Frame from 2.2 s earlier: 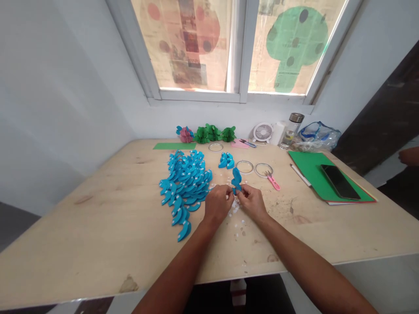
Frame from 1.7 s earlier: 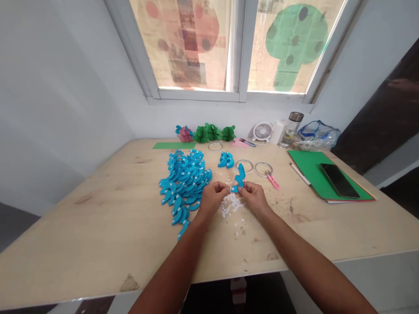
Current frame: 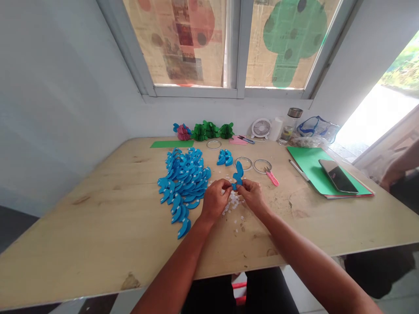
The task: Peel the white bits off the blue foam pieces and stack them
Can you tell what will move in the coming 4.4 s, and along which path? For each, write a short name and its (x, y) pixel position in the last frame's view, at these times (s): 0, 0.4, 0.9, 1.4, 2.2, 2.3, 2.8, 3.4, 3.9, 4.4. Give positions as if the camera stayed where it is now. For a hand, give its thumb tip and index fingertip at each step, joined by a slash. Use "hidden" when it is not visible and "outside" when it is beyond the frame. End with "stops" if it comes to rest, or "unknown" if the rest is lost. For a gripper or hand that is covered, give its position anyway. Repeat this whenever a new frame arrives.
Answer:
left hand: (230, 189)/(231, 188) (231, 190)/(232, 191) (229, 188)/(232, 187) (229, 188)/(231, 190) (227, 189)/(230, 191) (227, 186)/(228, 188) (230, 188)/(229, 185) (233, 192)/(231, 179) (229, 189)/(229, 187) (229, 187)/(228, 185)

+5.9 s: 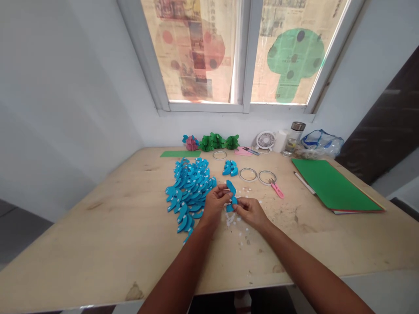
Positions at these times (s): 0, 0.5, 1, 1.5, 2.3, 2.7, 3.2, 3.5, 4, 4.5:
blue curved foam piece: (231, 195) (238, 203) (240, 201) (241, 200) stops
blue curved foam piece with white dots: (189, 229) (189, 229) (189, 229) (189, 229) (190, 229) (190, 229) (195, 232) (193, 233) (208, 224) (241, 199)
left hand: (234, 194)/(230, 188) (243, 201)/(237, 188) (240, 200)/(238, 196) (241, 199)/(239, 196) (230, 195)/(230, 192) (188, 237)/(184, 237) (191, 235)/(191, 229) (192, 231)/(190, 231) (207, 221)/(204, 222) (241, 199)/(241, 197)
right hand: (233, 207)/(236, 215) (240, 197)/(239, 200) (243, 194)/(241, 198) (244, 194)/(241, 199) (246, 193)/(244, 199) (245, 193)/(243, 197) (245, 193)/(243, 198) stops

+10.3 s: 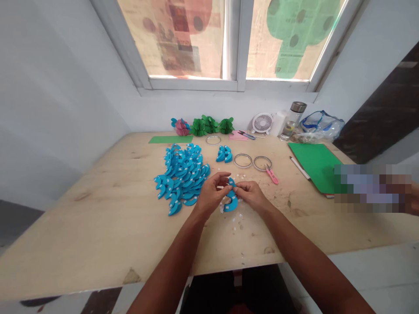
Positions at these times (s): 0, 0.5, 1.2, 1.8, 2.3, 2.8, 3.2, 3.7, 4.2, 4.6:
blue curved foam piece: (232, 196) (230, 198) (230, 197) (232, 195) (231, 197) (231, 202) stops
blue curved foam piece with white dots: (231, 195) (230, 197) (230, 196) (231, 194) (231, 196) (230, 201) stops
left hand: (233, 187)/(231, 177) (230, 184)/(230, 179) (233, 188)/(230, 177) (233, 186)/(230, 177) (231, 183)/(230, 175) (230, 187)/(231, 184) stops

